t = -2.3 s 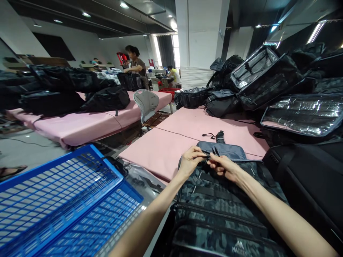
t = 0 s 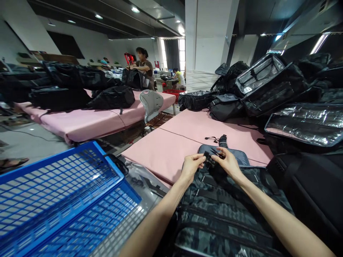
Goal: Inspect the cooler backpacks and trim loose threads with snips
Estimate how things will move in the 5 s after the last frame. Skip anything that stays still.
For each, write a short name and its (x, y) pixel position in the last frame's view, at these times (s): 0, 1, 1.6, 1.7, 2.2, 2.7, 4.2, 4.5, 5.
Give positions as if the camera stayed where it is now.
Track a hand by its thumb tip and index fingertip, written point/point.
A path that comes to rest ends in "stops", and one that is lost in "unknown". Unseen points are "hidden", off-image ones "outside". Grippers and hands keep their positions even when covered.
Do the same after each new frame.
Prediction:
small black thread snips: (219, 155) (219, 153) (205, 155) (206, 155) (214, 163) (213, 161) (213, 159) (210, 161) (211, 162)
left hand: (207, 158)/(207, 156) (205, 156)/(205, 154) (185, 168)/(187, 166) (188, 170)/(190, 166) (193, 167)/(195, 169) (192, 165)/(193, 171) (170, 162)/(177, 153) (173, 182)/(177, 181) (188, 155)/(189, 157)
right hand: (213, 156)/(214, 153) (216, 153)/(217, 154) (196, 160)/(204, 164) (197, 162)/(204, 166) (208, 166)/(210, 169) (208, 164)/(210, 168) (208, 164)/(210, 165) (201, 169)/(211, 170) (202, 169)/(212, 170)

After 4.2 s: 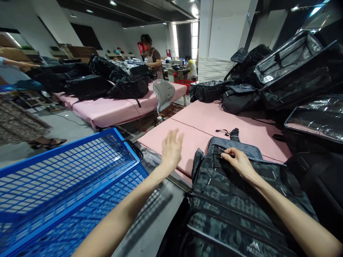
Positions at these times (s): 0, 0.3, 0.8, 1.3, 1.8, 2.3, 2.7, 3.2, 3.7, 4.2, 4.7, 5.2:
dark camouflage cooler backpack: (240, 208) (240, 211) (241, 209) (240, 208) (240, 208) (235, 210) (233, 209) (230, 202) (232, 208) (236, 190) (258, 210) (253, 200)
small black thread snips: (226, 152) (223, 154) (223, 155) (223, 155) (219, 154) (213, 155) (206, 152) (208, 148) (301, 81) outside outside outside
left hand: (182, 151)/(189, 144) (185, 170)/(188, 170) (200, 147)/(201, 148) (209, 156)/(207, 158) (186, 147)/(179, 151) (195, 166)/(195, 169) (192, 160)/(190, 163) (189, 175)/(188, 173) (203, 134)/(199, 145) (260, 162)/(250, 167) (303, 192)/(293, 185) (303, 204)/(290, 206)
right hand: (220, 157)/(222, 158) (213, 161)/(223, 163) (214, 161)/(225, 163) (214, 160)/(223, 163) (210, 158)/(219, 162) (208, 156)/(209, 155) (202, 155)/(204, 151) (203, 153)/(208, 150) (268, 88)/(272, 91) (339, 239)/(329, 235) (335, 183)/(333, 191) (324, 178)/(329, 186)

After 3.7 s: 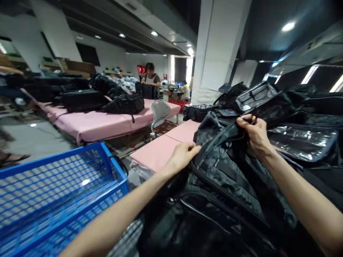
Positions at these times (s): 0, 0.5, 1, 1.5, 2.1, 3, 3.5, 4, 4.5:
dark camouflage cooler backpack: (220, 196) (222, 187) (235, 196) (233, 192) (238, 192) (235, 191) (232, 190) (225, 186) (226, 188)
small black thread snips: (251, 120) (303, 227) (287, 175) (283, 172) (288, 201) (277, 195) (277, 198) (276, 198) (277, 206)
left hand: (200, 147)/(197, 155) (237, 167)/(232, 171) (259, 181)/(255, 179) (264, 195)/(258, 198) (278, 194)/(264, 195) (278, 197)/(265, 197) (277, 191)/(262, 191) (269, 204)/(258, 198) (263, 201)/(256, 204)
right hand: (237, 122)/(240, 123) (283, 214)/(281, 215) (275, 176)/(279, 184) (272, 174)/(277, 181) (287, 203)/(283, 198) (282, 198)/(277, 196) (276, 198)/(271, 195) (276, 198)/(272, 194) (284, 210)/(279, 205)

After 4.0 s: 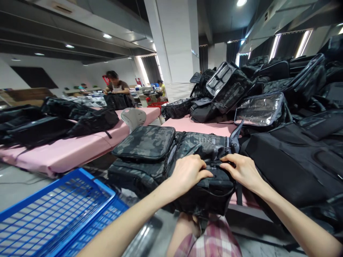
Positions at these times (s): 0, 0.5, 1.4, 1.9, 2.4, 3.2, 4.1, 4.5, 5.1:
dark camouflage cooler backpack: (174, 168) (173, 169) (177, 173) (170, 176) (165, 180) (171, 172) (173, 173) (169, 171) (163, 170)
small black thread snips: (223, 163) (221, 169) (227, 168) (257, 156) (214, 182) (222, 133) (217, 153) (204, 141) (232, 140)
left hand: (209, 170)/(205, 168) (207, 169)/(205, 174) (164, 154)/(162, 165) (173, 176)/(175, 174) (207, 155)/(208, 152) (225, 193)/(219, 182) (194, 135)/(194, 135) (189, 138)/(193, 138) (197, 146)/(197, 144)
right hand: (222, 163)/(221, 161) (225, 170)/(224, 168) (227, 170)/(225, 166) (234, 157)/(232, 157) (216, 181)/(205, 180) (210, 134)/(206, 132) (217, 155)/(213, 154) (209, 142)/(203, 142) (220, 141)/(224, 145)

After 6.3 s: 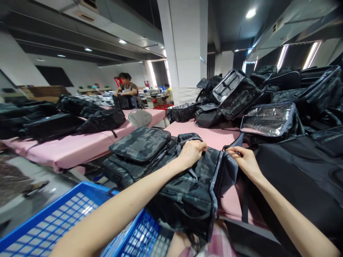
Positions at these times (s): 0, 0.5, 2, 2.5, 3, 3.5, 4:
dark camouflage cooler backpack: (167, 180) (168, 182) (167, 179) (162, 182) (160, 182) (159, 183) (163, 199)
small black thread snips: (236, 152) (211, 153) (211, 157) (196, 184) (194, 182) (193, 184) (232, 162)
left hand: (204, 149)/(206, 151) (199, 148)/(199, 151) (186, 190)/(180, 188) (180, 198)/(179, 202) (181, 205)/(180, 206) (180, 207)/(179, 208) (197, 197)/(203, 181)
right hand: (228, 151)/(226, 150) (214, 155)/(215, 153) (212, 157)/(213, 156) (203, 186)/(201, 185) (194, 183)/(193, 184) (194, 184)/(195, 185) (217, 164)/(221, 158)

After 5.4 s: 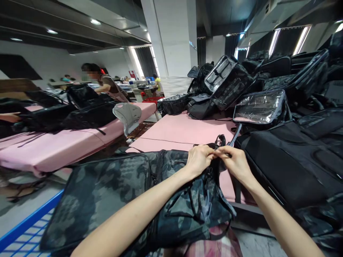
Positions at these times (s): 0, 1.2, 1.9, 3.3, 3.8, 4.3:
dark camouflage cooler backpack: (145, 203) (164, 246) (158, 246) (181, 159) (171, 168) (179, 167)
small black thread snips: (224, 153) (249, 242) (254, 227) (195, 133) (200, 144) (203, 172)
left hand: (213, 155)/(215, 156) (205, 196)/(204, 196) unknown
right hand: (218, 154)/(214, 155) (237, 233)/(237, 243) (240, 227)/(239, 226) (186, 136)/(189, 142) (186, 148)/(188, 150) (208, 165)/(185, 167)

